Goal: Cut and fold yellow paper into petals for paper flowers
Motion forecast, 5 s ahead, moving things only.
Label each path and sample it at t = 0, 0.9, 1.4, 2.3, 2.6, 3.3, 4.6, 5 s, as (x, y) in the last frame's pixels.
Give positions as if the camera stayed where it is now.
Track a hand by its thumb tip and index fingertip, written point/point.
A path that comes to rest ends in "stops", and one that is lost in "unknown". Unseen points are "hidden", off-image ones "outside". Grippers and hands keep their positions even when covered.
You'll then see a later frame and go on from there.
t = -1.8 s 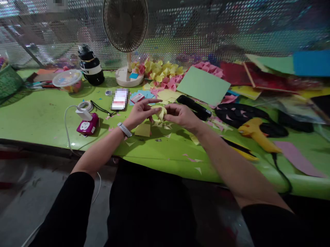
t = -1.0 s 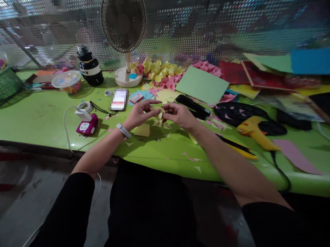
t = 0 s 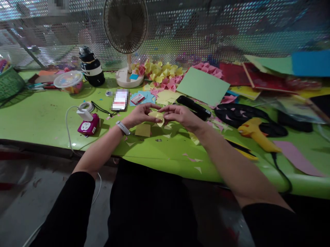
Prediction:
folded yellow paper flower: (158, 117) (160, 110) (162, 110) (162, 109) (162, 110) (162, 109) (162, 108) (163, 104)
left hand: (160, 122)/(160, 110) (157, 112)/(159, 104) (158, 113)/(160, 105) (159, 111)/(157, 106) (159, 112)/(158, 107) (158, 110)/(159, 106) (159, 108)/(159, 106) (152, 100)/(156, 95)
right hand: (163, 119)/(160, 114) (157, 116)/(159, 106) (164, 110)/(164, 105) (163, 111)/(166, 104) (163, 112)/(164, 108) (164, 110)/(165, 106) (166, 109)/(161, 107) (168, 106)/(166, 104)

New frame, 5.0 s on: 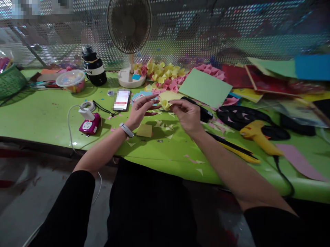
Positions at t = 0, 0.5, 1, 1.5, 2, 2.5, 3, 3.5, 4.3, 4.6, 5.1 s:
folded yellow paper flower: (166, 104) (163, 105) (161, 109) (161, 110) (162, 106) (163, 108) (163, 112) stops
left hand: (154, 101)/(158, 95) (155, 103)/(158, 100) (158, 110)/(162, 106) (155, 112)/(162, 105) (157, 107)/(160, 106) (159, 108)/(161, 108) (159, 112)/(163, 110) (159, 111)/(163, 110) (158, 111)/(162, 111) (162, 115)/(163, 114) (161, 116)/(165, 114)
right hand: (170, 106)/(168, 104) (169, 108)/(166, 106) (167, 111)/(163, 109) (168, 110)/(163, 110) (173, 104)/(170, 102) (171, 107)/(169, 105) (167, 111)/(165, 110) (169, 110)/(164, 111) (165, 114)/(161, 113) (165, 116)/(162, 119) (165, 116)/(160, 118)

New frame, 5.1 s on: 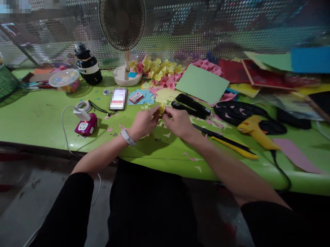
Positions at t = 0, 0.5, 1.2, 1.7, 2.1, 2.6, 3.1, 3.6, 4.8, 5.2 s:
folded yellow paper flower: (161, 109) (161, 107) (157, 108) (160, 106) (160, 107) (160, 106) (153, 112) stops
left hand: (158, 114)/(162, 112) (155, 108)/(155, 110) (155, 111)/(157, 105) (155, 108)/(158, 102) (155, 108)/(156, 106) (156, 111)/(156, 96) (149, 111)/(149, 104) (141, 104)/(142, 98) (140, 133)/(140, 124) (145, 129)/(142, 122)
right hand: (163, 114)/(158, 117) (165, 110)/(162, 112) (162, 112)/(160, 107) (163, 108)/(162, 103) (163, 108)/(163, 107) (162, 109)/(163, 102) (166, 110)/(164, 102) (166, 127)/(167, 128) (197, 105)/(197, 105) (192, 111)/(190, 113)

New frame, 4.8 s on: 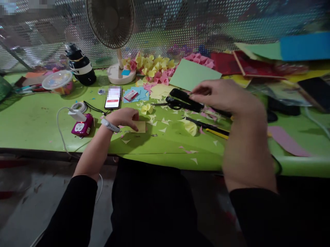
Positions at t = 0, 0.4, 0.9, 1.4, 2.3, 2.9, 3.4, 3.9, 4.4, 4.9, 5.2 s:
small yellow paper square: (139, 126) (140, 125) (143, 113) (144, 114) (152, 109) (145, 104) (141, 103) (141, 104) stops
black stapler: (186, 100) (186, 100) (181, 96) (183, 93) (176, 91) stops
black-handled scissors: (171, 104) (171, 104) (171, 104) (171, 104) (172, 107) (171, 104) (169, 107) (166, 109) stops
left hand: (136, 131)/(136, 122) (141, 126)/(138, 120) (145, 113)/(141, 114) (146, 113)/(141, 114) (151, 109)/(147, 107) (151, 108)/(150, 102) (149, 102)/(149, 102) (150, 104)/(150, 104) (151, 107)/(151, 106) (151, 107)/(151, 107) (149, 104)/(149, 104)
right hand: (189, 100)/(190, 99) (186, 106)/(184, 108) (185, 102)/(187, 92) (184, 95)/(186, 91) (178, 111)/(177, 107) (176, 111)/(176, 107) (168, 117)/(172, 110) (166, 120)/(171, 113) (166, 120)/(171, 114) (167, 118)/(171, 114) (167, 117)/(173, 114)

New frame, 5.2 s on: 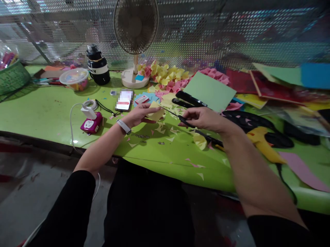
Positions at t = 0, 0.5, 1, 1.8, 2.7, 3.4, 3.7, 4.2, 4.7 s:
small yellow paper square: (155, 111) (156, 112) (158, 113) (158, 116) (139, 119) (136, 116) stops
black-handled scissors: (180, 118) (180, 118) (178, 119) (178, 119) (184, 116) (189, 117) hidden hidden hidden
left hand: (161, 109)/(161, 110) (160, 110)/(159, 112) (162, 112)/(160, 114) (163, 114)/(163, 115) (145, 120)/(136, 117) (146, 104)/(140, 108) (165, 118)/(157, 123) (163, 114)/(158, 119) (170, 115)/(166, 117)
right hand: (178, 126)/(184, 123) (178, 127)/(182, 124) (177, 126)/(182, 124) (176, 125)/(181, 125) (185, 119)/(189, 120) (192, 122)/(195, 123) (172, 123)/(168, 119) (168, 121)/(172, 119) (167, 120)/(169, 120)

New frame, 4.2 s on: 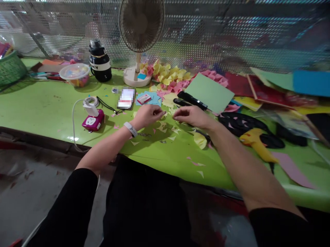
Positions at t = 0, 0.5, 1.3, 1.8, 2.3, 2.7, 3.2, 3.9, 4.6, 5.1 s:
thin yellow paper strip: (167, 113) (172, 115) (174, 112) (168, 115) (169, 116) (171, 114) (172, 114) (172, 112) (175, 109) (172, 112)
left hand: (166, 113)/(161, 118) (173, 114)/(168, 116) (169, 117)/(166, 119) (165, 111)/(165, 112) (164, 113)/(166, 112) (165, 112)/(167, 113) (169, 113)/(170, 113) (168, 115)/(169, 116) (169, 114)/(170, 116) (169, 113)/(169, 114)
right hand: (171, 120)/(174, 119) (170, 119)/(171, 119) (183, 109)/(177, 109) (172, 130)/(173, 130) (179, 122)/(179, 123) (176, 115)/(175, 115) (170, 117)/(176, 115) (173, 111)/(174, 113) (176, 109)/(176, 111) (171, 112)/(175, 111)

